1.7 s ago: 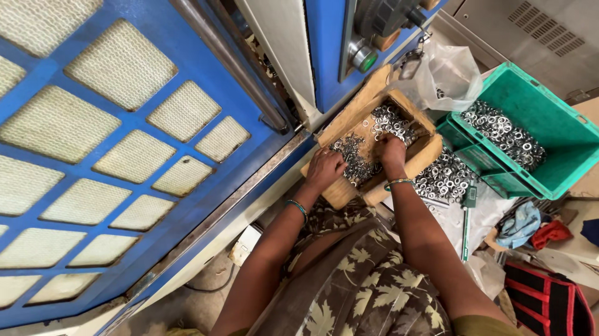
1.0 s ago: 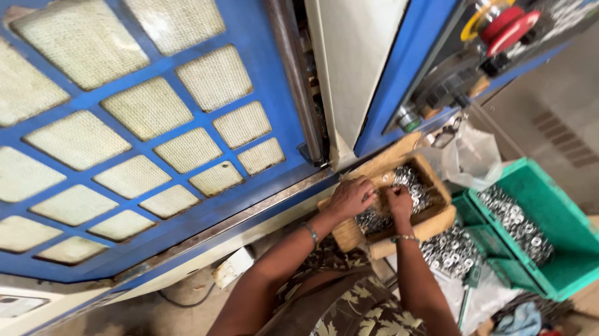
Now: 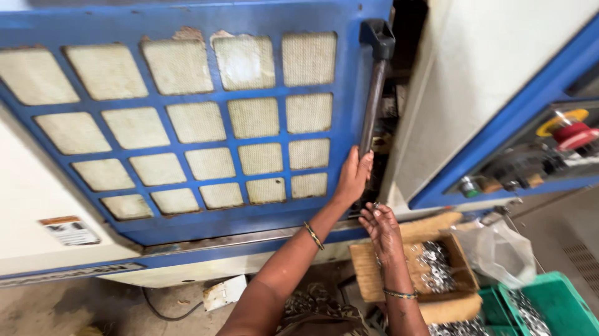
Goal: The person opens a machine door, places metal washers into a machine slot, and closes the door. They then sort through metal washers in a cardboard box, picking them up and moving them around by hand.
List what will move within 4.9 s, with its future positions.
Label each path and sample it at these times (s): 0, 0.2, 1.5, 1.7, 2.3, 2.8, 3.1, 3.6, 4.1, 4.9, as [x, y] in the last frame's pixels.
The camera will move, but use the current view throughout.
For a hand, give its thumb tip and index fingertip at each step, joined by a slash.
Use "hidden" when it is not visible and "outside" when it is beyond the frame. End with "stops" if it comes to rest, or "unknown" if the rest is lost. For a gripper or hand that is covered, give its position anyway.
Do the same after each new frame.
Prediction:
blue sliding machine door with mesh windows: [254, 119] [225, 121] [53, 131] [56, 130] [65, 117] [61, 123] stops
small metal washer: [376, 204] [351, 193] [199, 155] [203, 149] [203, 135] hidden hidden hidden [212, 135] [205, 139]
small metal washer: hidden hidden hidden hidden hidden [201, 144] [201, 141] [203, 144] [215, 142] hidden
left hand: [369, 154]/[368, 158] [341, 158]/[341, 161] [66, 172]/[65, 168] [65, 170]/[52, 167] [78, 168]/[51, 163] [70, 166]/[45, 161] [71, 166]/[45, 162] [73, 165]/[46, 161] stops
right hand: [376, 212]/[376, 207] [352, 203]/[353, 195] [198, 159]/[201, 156] [201, 151]/[205, 149] [203, 139]/[205, 134] [203, 138]/[205, 132] [203, 139]/[205, 131] [204, 142]/[206, 133] [214, 133]/[213, 135] [204, 138]/[205, 140]

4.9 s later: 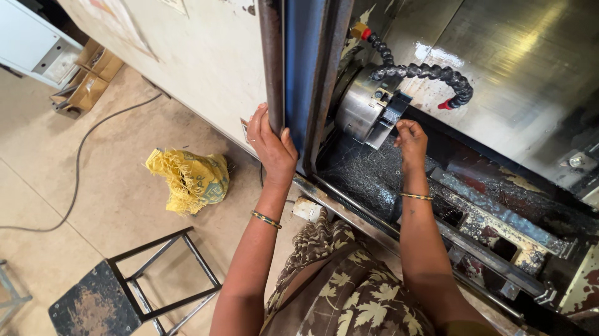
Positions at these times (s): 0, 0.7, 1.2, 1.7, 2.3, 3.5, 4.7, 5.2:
blue sliding machine door with mesh windows: [299, 70] [299, 70] [299, 70] [299, 70] [299, 70] [285, 75] [387, 110] [505, 202]
left hand: [286, 126]/[268, 109] [287, 126]/[267, 109] [285, 127]/[265, 110] [285, 126]/[266, 110] [284, 126]/[265, 110] [273, 129]/[259, 117] [464, 276]/[470, 257] outside
right hand: [399, 123]/[397, 125] [404, 127]/[402, 125] [393, 143]/[401, 126] [392, 141]/[400, 124] [390, 143]/[400, 124] [380, 143]/[389, 122] [547, 322]/[564, 302] outside

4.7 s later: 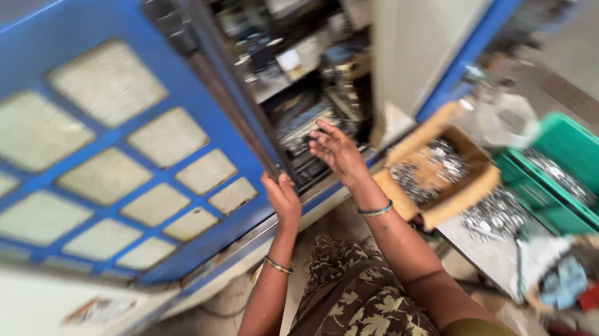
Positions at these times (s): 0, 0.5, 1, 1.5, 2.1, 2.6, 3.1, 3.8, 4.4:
blue sliding machine door with mesh windows: [105, 177] [221, 130] [264, 104] [282, 101] [353, 76] stops
small metal washer: hidden hidden hidden hidden [498, 165] [482, 174] [485, 169] [548, 166] [536, 165]
left hand: [282, 175]/[273, 165] [363, 154]/[354, 142] [394, 136]/[379, 126] [399, 135]/[385, 124] [448, 174]/[442, 150] [472, 180]/[476, 180] [472, 175]/[472, 177] [535, 161]/[546, 165] [523, 159]/[532, 164]
right hand: [323, 138]/[319, 123] [470, 141]/[486, 120] [479, 135]/[501, 109] [494, 123]/[509, 92] [490, 165]/[485, 155] [493, 174]/[488, 165] [495, 173]/[500, 162] [544, 171]/[555, 165] [537, 167]/[543, 165]

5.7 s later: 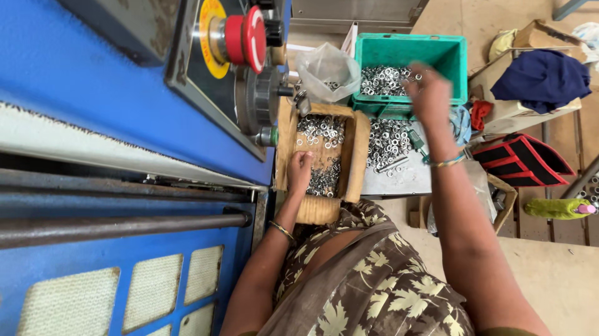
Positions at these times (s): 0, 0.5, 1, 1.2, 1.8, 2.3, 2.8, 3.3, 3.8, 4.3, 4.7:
left hand: [310, 154]/[311, 158] [303, 163]/[310, 156] [305, 164]/[306, 157] [305, 165]/[308, 165] [312, 166]/[316, 165] [321, 158]/[323, 156] [332, 156]/[334, 152] [329, 171]/[331, 172] [328, 162]/[331, 160] [313, 161]/[314, 162] [304, 170]/[301, 165]
right hand: [405, 83]/[412, 70] [350, 153]/[347, 147] [339, 180]/[334, 178] [341, 179]/[335, 177] [341, 180]/[337, 178] [338, 176]/[335, 176] [339, 179]/[335, 177] [341, 181]/[338, 181] [343, 182]/[338, 181] stops

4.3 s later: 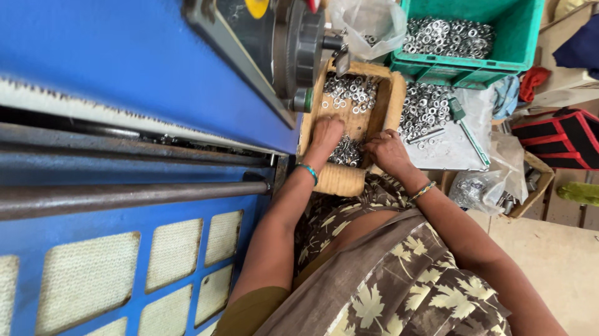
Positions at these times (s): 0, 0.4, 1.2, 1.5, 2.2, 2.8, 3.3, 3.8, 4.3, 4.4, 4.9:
left hand: [336, 126]/[336, 126] [326, 134]/[323, 128] [327, 135]/[325, 136] [328, 142]/[327, 140] [330, 135]/[331, 135] [345, 142]/[345, 132] [344, 139]/[346, 130] [342, 139]/[347, 131] [342, 137]/[345, 132] [341, 135]/[345, 130] [336, 135]/[340, 132]
right hand: [371, 152]/[365, 150] [372, 149]/[366, 147] [372, 150]/[368, 148] [371, 149]/[367, 147] [372, 146]/[366, 144] [356, 143]/[353, 137] [356, 140]/[352, 136] [356, 138]/[352, 137] [354, 136]/[347, 134] [350, 132]/[345, 133] [343, 142]/[338, 136]

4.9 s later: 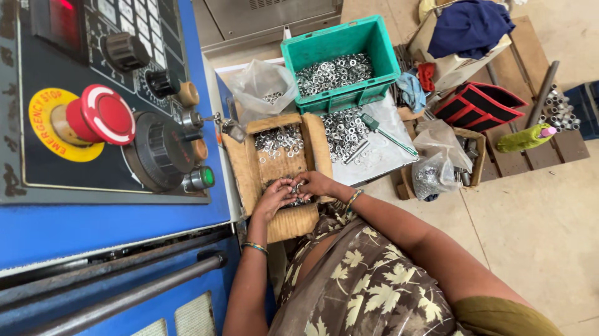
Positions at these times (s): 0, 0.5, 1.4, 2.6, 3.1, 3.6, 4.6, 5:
small bunch of metal washers: [297, 189] [296, 189] [289, 192] [288, 194] [289, 190] [288, 189] [300, 186] [306, 176]
right hand: [299, 190]/[293, 187] [297, 193]/[292, 190] [295, 189]/[293, 187] [292, 189]/[291, 188] [291, 188]/[290, 188] [291, 187]/[290, 185] [300, 182]/[298, 181] [312, 172]/[307, 169]

